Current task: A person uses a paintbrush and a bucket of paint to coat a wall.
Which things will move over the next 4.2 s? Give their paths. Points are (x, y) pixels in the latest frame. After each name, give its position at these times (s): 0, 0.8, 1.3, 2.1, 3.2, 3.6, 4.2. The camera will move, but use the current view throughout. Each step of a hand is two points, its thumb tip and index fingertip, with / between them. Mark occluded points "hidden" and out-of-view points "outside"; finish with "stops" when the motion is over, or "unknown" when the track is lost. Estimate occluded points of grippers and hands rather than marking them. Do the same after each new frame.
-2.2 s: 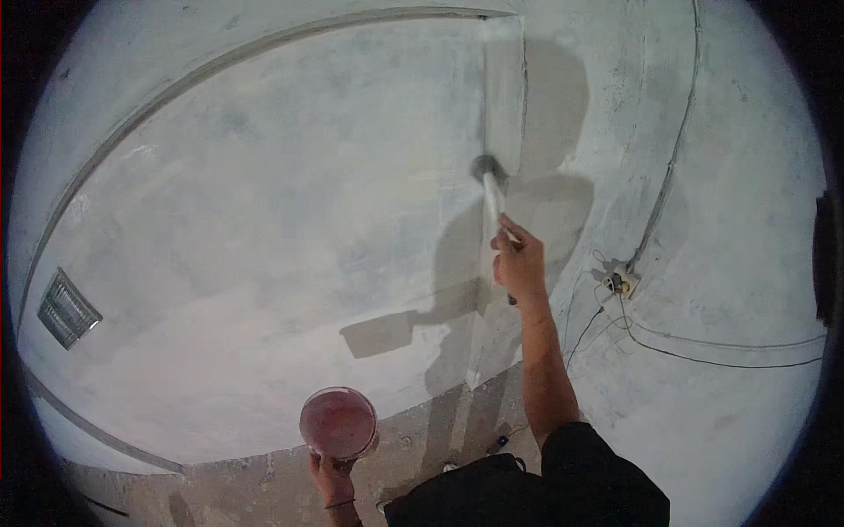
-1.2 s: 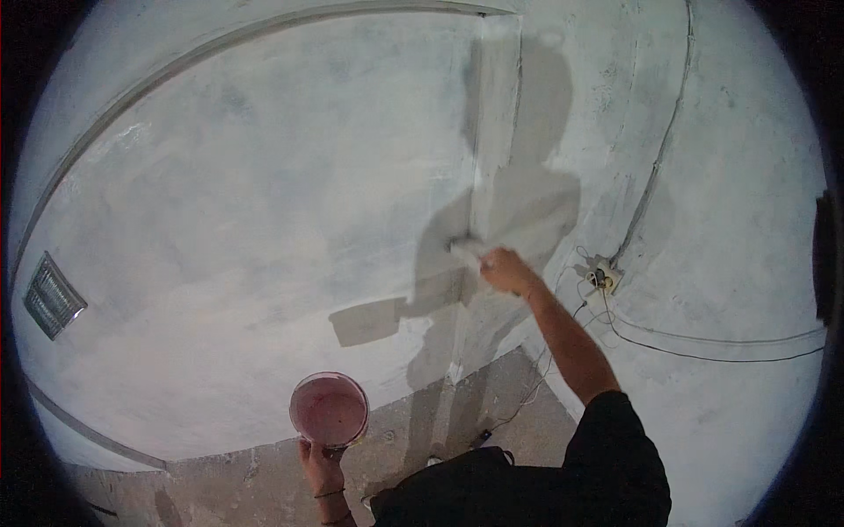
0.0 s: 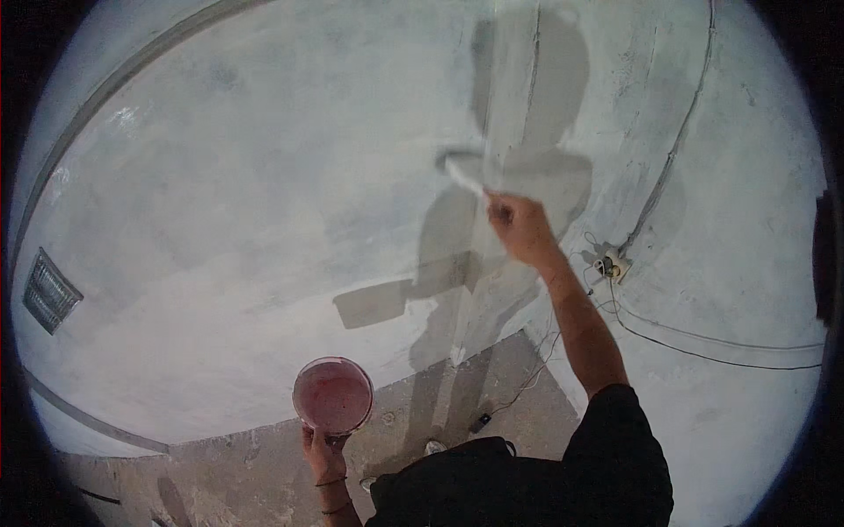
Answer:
white-handled paintbrush: (480, 192) (453, 267) (482, 96) (490, 217) (463, 260) (477, 312) (467, 322)
right hand: (487, 214)/(483, 198) (460, 279)/(458, 270) (484, 131)/(483, 117) (495, 245)/(494, 232) (469, 287)/(472, 276) (474, 324)/(477, 318) (467, 332)/(469, 326)

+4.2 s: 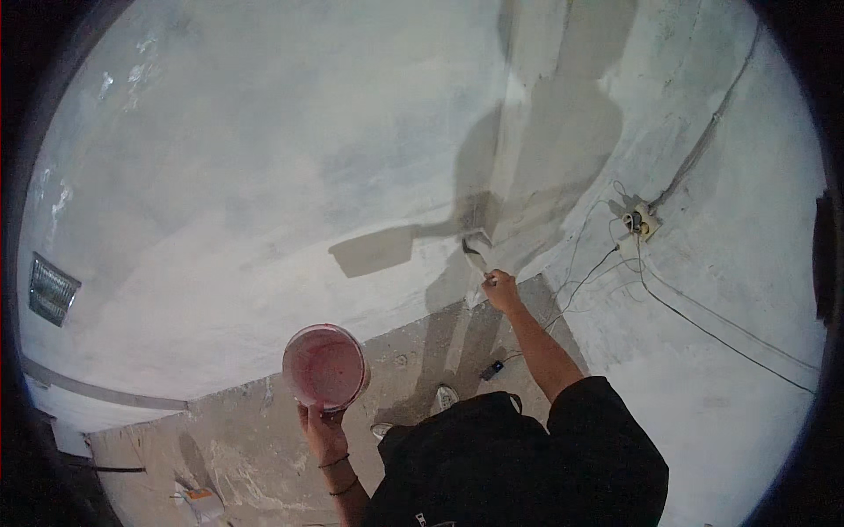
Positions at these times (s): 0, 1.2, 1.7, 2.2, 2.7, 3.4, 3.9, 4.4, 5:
small pink paint bucket: (324, 368) (321, 374) (321, 376) (324, 377) (331, 374) (333, 372) (320, 384) (310, 390) (315, 386)
white-handled paintbrush: (483, 269) (357, 302) (483, 252) (400, 288) (406, 283) (447, 255) (412, 305) (462, 327) (451, 240)
left hand: (313, 404)/(306, 390) (320, 408)/(308, 395) (315, 409)/(306, 397) (321, 411)/(311, 400) (327, 413)/(319, 406) (327, 406)/(316, 395) (312, 416)/(305, 407) (301, 422)/(294, 408) (314, 416)/(302, 403)
right hand: (482, 280)/(485, 273) (370, 308)/(371, 305) (481, 263)/(480, 262) (417, 292)/(415, 292) (404, 291)/(406, 288) (443, 261)/(444, 264) (418, 305)/(410, 300) (454, 321)/(462, 324) (447, 257)/(458, 234)

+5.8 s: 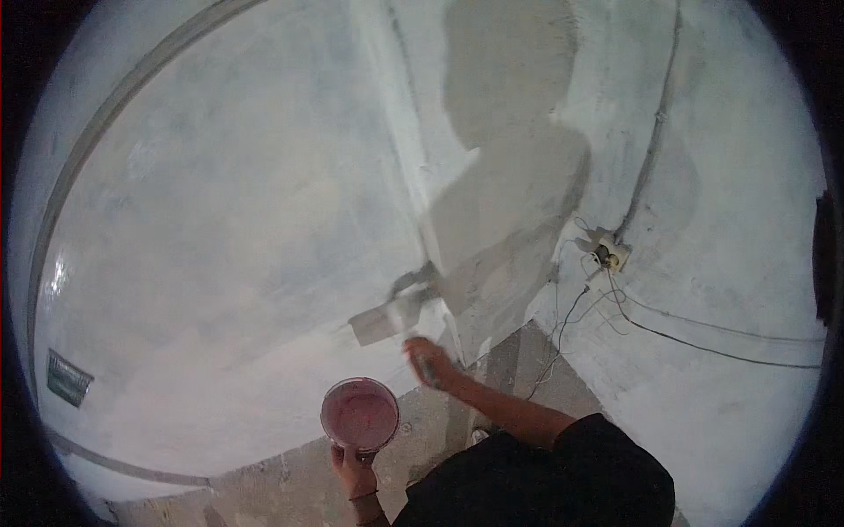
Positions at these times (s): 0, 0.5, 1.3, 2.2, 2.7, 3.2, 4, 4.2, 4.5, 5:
small pink paint bucket: (360, 415) (379, 415) (455, 503) outside outside (682, 512) (693, 456) (697, 457) (683, 453) (632, 449)
white-handled paintbrush: (414, 329) (437, 414) outside hidden hidden outside hidden hidden hidden hidden
left hand: (355, 445)/(345, 435) (363, 438)/(357, 439) (424, 502)/(421, 491) outside outside (666, 513)/(664, 506) (678, 464)/(675, 458) (682, 467)/(678, 463) (664, 467)/(659, 462) (609, 463)/(601, 461)
right hand: (410, 361)/(409, 353) (441, 416)/(435, 420) outside/(443, 523) unknown

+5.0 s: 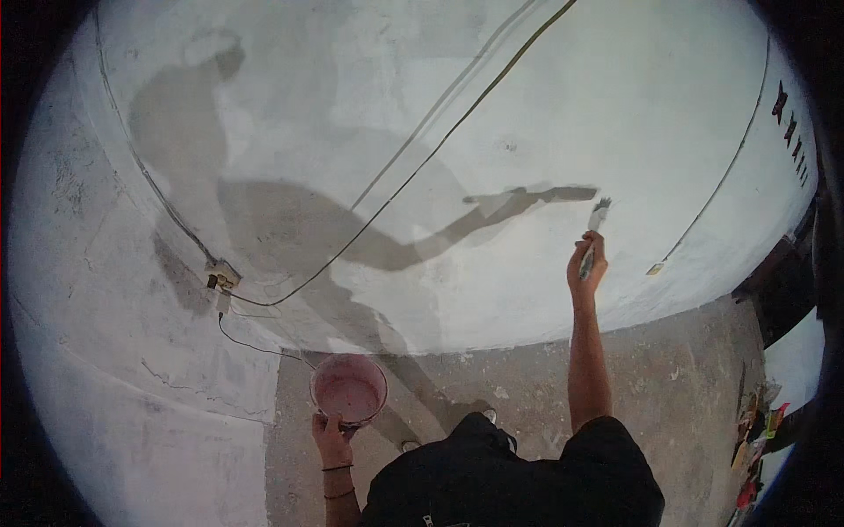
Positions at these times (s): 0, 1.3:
small pink paint bucket: (348, 389) (302, 423)
white-handled paintbrush: (591, 238) (354, 334)
left hand: (338, 415)/(331, 418) (296, 455)/(291, 453)
right hand: (581, 238)/(581, 232) (360, 350)/(356, 349)

